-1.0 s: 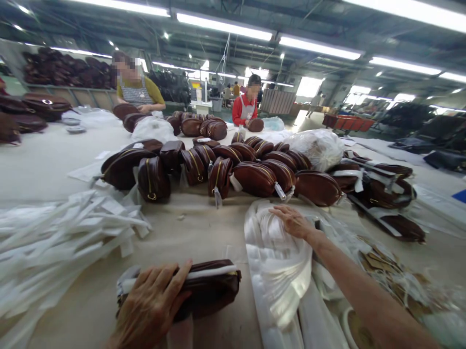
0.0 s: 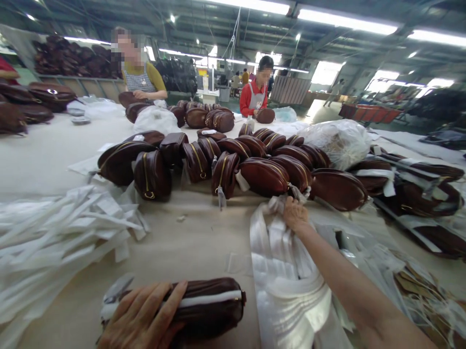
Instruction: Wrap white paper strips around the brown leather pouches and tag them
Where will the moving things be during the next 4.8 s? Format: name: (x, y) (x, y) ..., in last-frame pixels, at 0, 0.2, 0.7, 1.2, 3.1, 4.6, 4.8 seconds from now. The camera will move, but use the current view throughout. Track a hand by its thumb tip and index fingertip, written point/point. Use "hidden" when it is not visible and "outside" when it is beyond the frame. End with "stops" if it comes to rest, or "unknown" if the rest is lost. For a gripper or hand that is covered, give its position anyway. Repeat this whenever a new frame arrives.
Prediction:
brown leather oval pouch: (178, 308) (175, 313) (175, 313) (174, 317) (211, 311) (213, 314) (217, 308)
wide white paper wrapping band: outside outside outside outside (208, 337) outside outside
bundle of long white wrapping strips: (290, 276) (289, 276) (292, 286) (291, 283) (294, 277) stops
left hand: (174, 314)/(183, 288) (175, 313)/(184, 288) (176, 317)/(183, 290) (173, 322)/(180, 294) (213, 270)/(205, 276) (194, 266)/(202, 269) (200, 260)/(201, 267)
right hand: (282, 207)/(288, 203) (286, 208)/(292, 204) (297, 310)/(307, 330) (266, 297)/(262, 283) unknown

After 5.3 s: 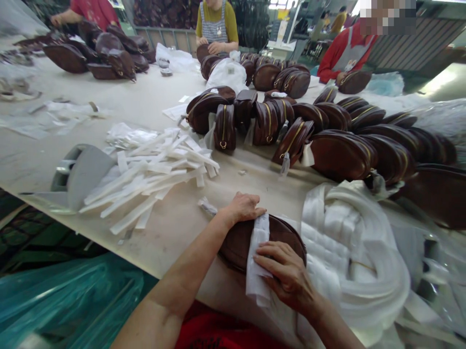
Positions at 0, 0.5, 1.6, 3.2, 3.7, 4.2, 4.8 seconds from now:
brown leather oval pouch: (262, 247) (259, 247) (257, 235) (257, 231) stops
wide white paper wrapping band: (258, 260) (260, 259) (258, 251) hidden hidden (265, 246) (266, 245)
narrow white paper strip: hidden hidden hidden hidden hidden (359, 329) (289, 270)
left hand: (265, 211)/(259, 208) (243, 275)/(262, 258) (241, 262)/(258, 256) unknown
right hand: (263, 272)/(253, 261) (276, 286)/(254, 262) (271, 274)/(258, 262) unknown

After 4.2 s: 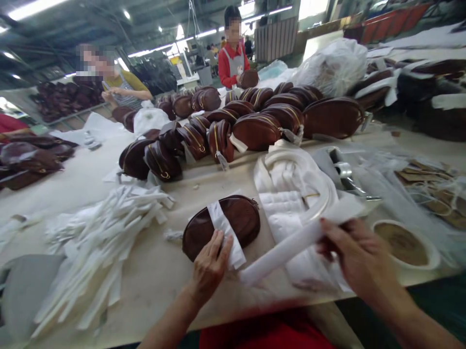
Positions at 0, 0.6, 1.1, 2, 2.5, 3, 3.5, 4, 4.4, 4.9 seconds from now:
wide white paper wrapping band: (226, 234) (226, 232) (227, 236) (221, 232) (221, 231) (224, 237) (224, 235) (224, 236) (224, 237) (230, 245)
narrow white paper strip: (299, 242) (256, 239) (254, 245) (241, 248) (241, 251) (245, 250) (236, 258) (234, 260) (234, 260) hidden
left hand: (219, 251)/(232, 237) (225, 254)/(230, 233) (225, 254)/(231, 239) (231, 258)/(229, 245) (233, 255)/(230, 244) (233, 258)/(231, 244) (225, 258)/(232, 243) (230, 255)/(233, 244) (230, 257)/(233, 245) (231, 259)/(234, 252)
right hand: (305, 227)/(303, 233) (255, 232)/(253, 231) (258, 250)/(255, 245) (246, 265)/(230, 268) (250, 263)/(236, 257) (253, 257)/(246, 256) (248, 252)/(245, 255) (258, 255)/(246, 250) (267, 269)/(253, 266) (258, 280)/(248, 284)

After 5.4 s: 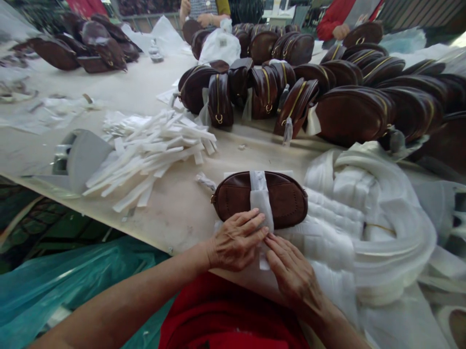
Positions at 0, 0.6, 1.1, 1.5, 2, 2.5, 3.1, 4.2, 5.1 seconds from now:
wide white paper wrapping band: (261, 215) (263, 223) (263, 228) (263, 224) (258, 201) (257, 200) (258, 194) (269, 201) (261, 201)
left hand: (256, 246)/(267, 232) (262, 237)/(266, 232) (263, 233)/(265, 230) (259, 236)/(265, 230) (259, 231)/(262, 227) (258, 231)/(260, 225) (264, 226)/(270, 213) (272, 226)/(276, 216) (267, 229)/(270, 215)
right hand: (278, 261)/(263, 256) (279, 282)/(265, 273) (286, 301)/(266, 295) (295, 285)/(273, 284) (273, 201)/(266, 212) (255, 191)/(258, 198) (256, 187)/(262, 192) outside (355, 252)/(350, 256)

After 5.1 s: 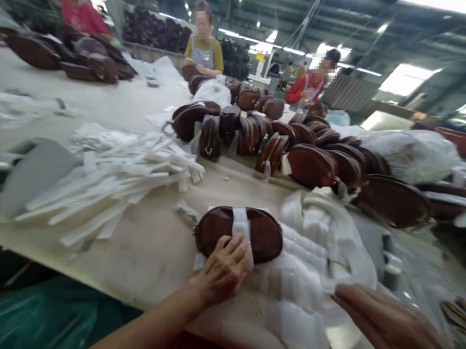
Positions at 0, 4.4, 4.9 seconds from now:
wide white paper wrapping band: (242, 236) (241, 246) (241, 246)
right hand: (322, 292)/(318, 295) outside outside

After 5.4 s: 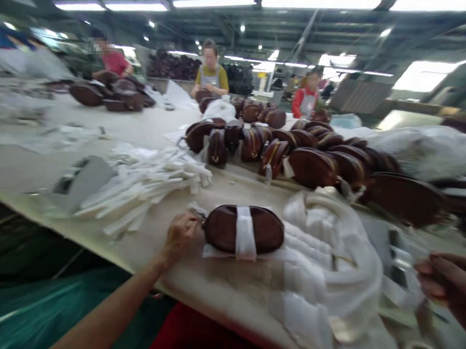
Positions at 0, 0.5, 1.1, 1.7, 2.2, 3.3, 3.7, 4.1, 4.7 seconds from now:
brown card hang tag with string: (424, 271) (219, 230) (212, 218) (219, 221) (224, 223) (220, 223) (215, 225) stops
left hand: (192, 222)/(193, 223) (196, 232)/(203, 224) (194, 227)/(198, 214) (195, 227)/(200, 226) (193, 229)/(195, 223) (192, 223)/(195, 225) (179, 217)/(183, 218) stops
right hand: (420, 255)/(412, 259) (213, 216)/(218, 222) (202, 214)/(205, 218) (202, 216)/(204, 221) (202, 216)/(204, 221) (197, 216)/(198, 222) stops

